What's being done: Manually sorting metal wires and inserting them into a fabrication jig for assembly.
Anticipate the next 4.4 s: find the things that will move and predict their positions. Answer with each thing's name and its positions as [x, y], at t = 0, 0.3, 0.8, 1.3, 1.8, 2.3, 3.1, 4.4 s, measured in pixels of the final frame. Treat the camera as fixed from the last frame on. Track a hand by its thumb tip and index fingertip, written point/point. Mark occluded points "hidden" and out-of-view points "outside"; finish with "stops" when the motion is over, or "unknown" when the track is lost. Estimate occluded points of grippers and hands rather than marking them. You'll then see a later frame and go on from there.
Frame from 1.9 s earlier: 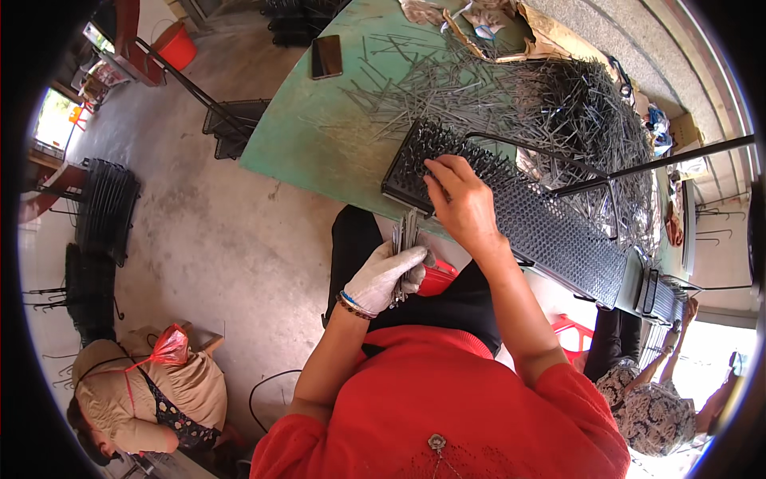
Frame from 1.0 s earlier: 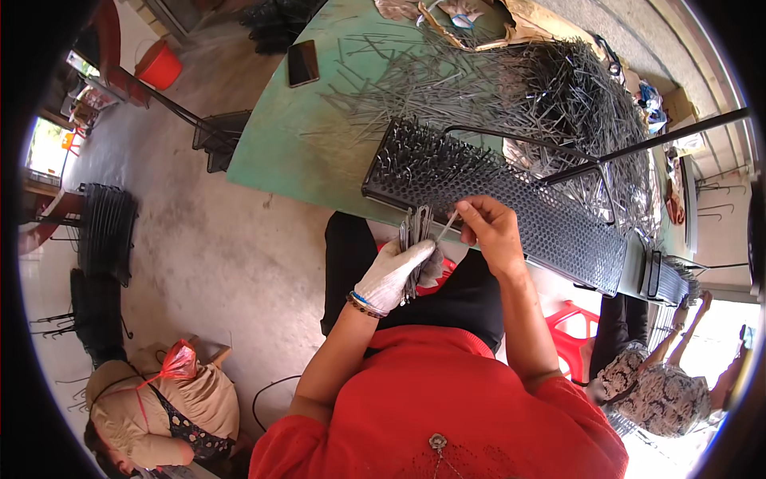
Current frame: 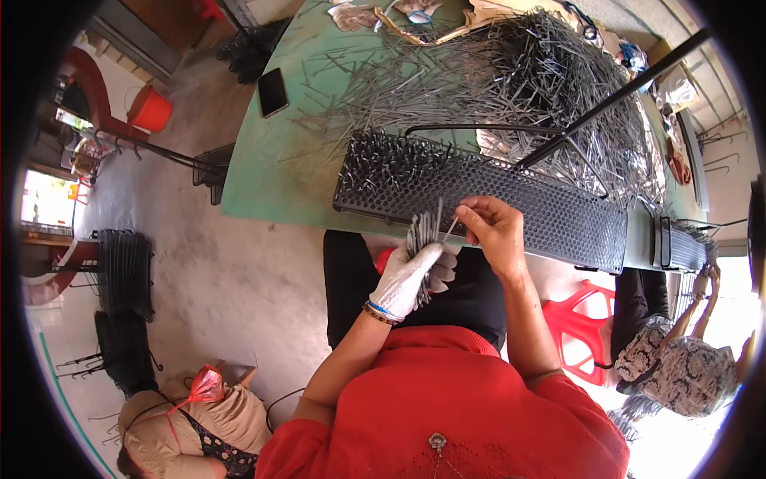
thin metal wire: [451, 229] [481, 174] [450, 158] hidden hidden hidden hidden hidden
thin metal wire: hidden hidden hidden hidden [460, 197] [456, 159] hidden hidden
right hand: [459, 209]/[459, 207] [490, 174]/[494, 167] [457, 157]/[463, 147] [448, 167]/[455, 156] [472, 175]/[476, 170] [460, 162]/[467, 149] [445, 203]/[447, 200] [441, 175]/[442, 165]

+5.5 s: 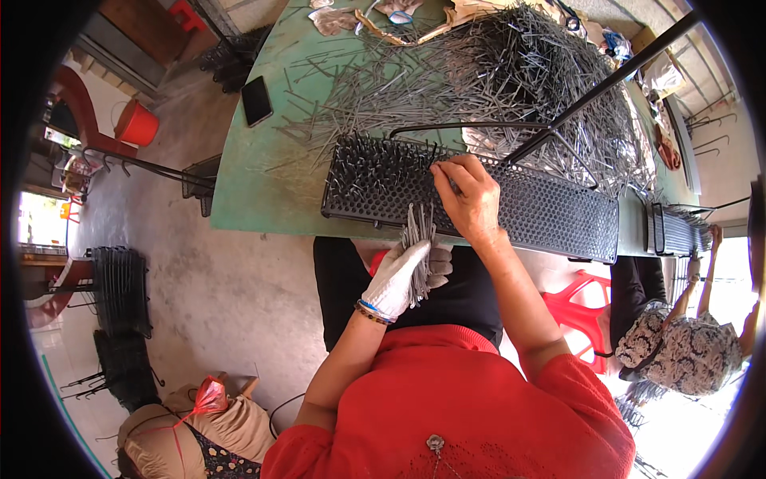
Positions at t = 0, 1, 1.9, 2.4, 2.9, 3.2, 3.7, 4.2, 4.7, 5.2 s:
thin metal wire: hidden hidden hidden hidden [431, 209] [434, 158] [430, 167] hidden hidden hidden
right hand: [436, 170]/[442, 166] [435, 184]/[441, 173] [424, 162]/[430, 144] [413, 177]/[417, 165] [432, 183]/[434, 185] [441, 157]/[444, 152] [435, 165]/[438, 159] [417, 201]/[420, 193] [434, 162]/[435, 164] [429, 159]/[432, 154]

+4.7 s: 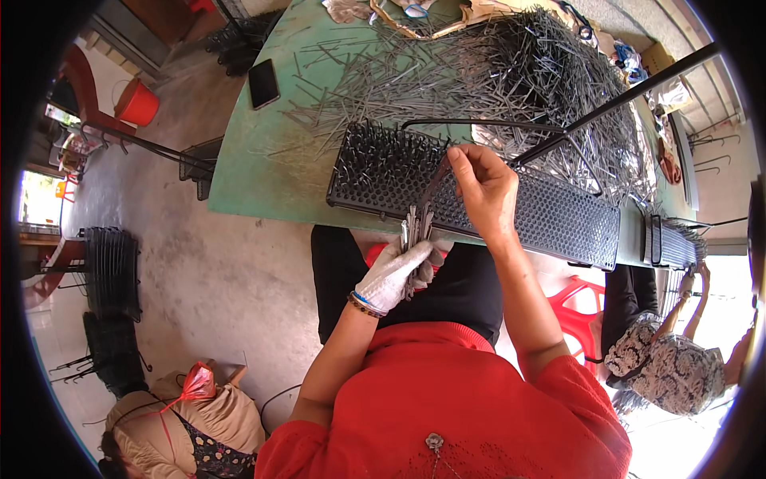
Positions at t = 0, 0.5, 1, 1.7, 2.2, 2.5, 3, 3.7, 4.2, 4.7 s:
small bunch of metal wires: [437, 180] [425, 170] [423, 170] [417, 171] [419, 171] [421, 168] [417, 172] hidden hidden hidden
right hand: [448, 156]/[448, 158] [442, 153]/[446, 148] [436, 157]/[439, 149] [424, 165]/[427, 155] [427, 168]/[431, 161] [429, 163]/[432, 157] [424, 173]/[426, 164] [431, 202]/[434, 196] [419, 165]/[420, 150] [401, 166]/[402, 155]

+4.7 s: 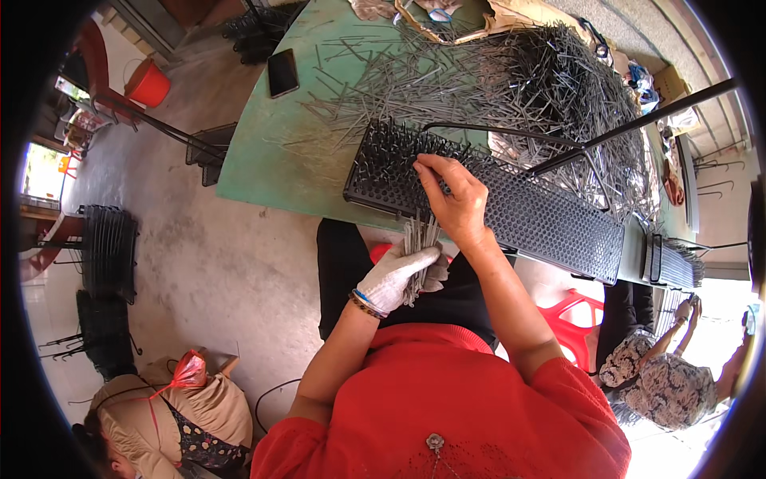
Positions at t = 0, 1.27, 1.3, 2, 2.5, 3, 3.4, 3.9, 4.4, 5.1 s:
thin metal wire: hidden hidden hidden [435, 218] [445, 177] [432, 181] hidden hidden hidden hidden
right hand: [422, 167]/[424, 156] [416, 190]/[416, 177] [416, 191]/[416, 178] [440, 195]/[442, 197] [461, 154]/[464, 152] [445, 164]/[449, 160] [432, 182]/[439, 171] [463, 162]/[462, 165] [462, 167]/[467, 160] [465, 166]/[468, 161]

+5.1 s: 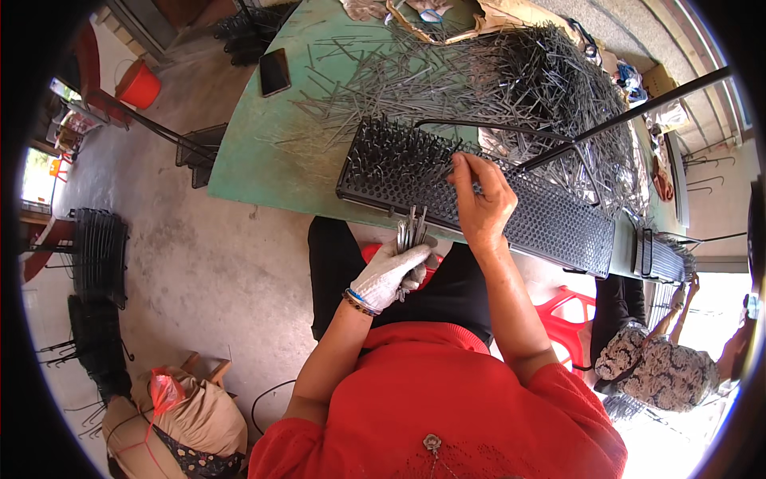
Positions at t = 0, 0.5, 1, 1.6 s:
small bunch of metal wires: [442, 178] [431, 177] stops
right hand: [458, 160]/[461, 156] [442, 164]/[446, 158] [447, 163]/[450, 155] [438, 169]/[441, 161]

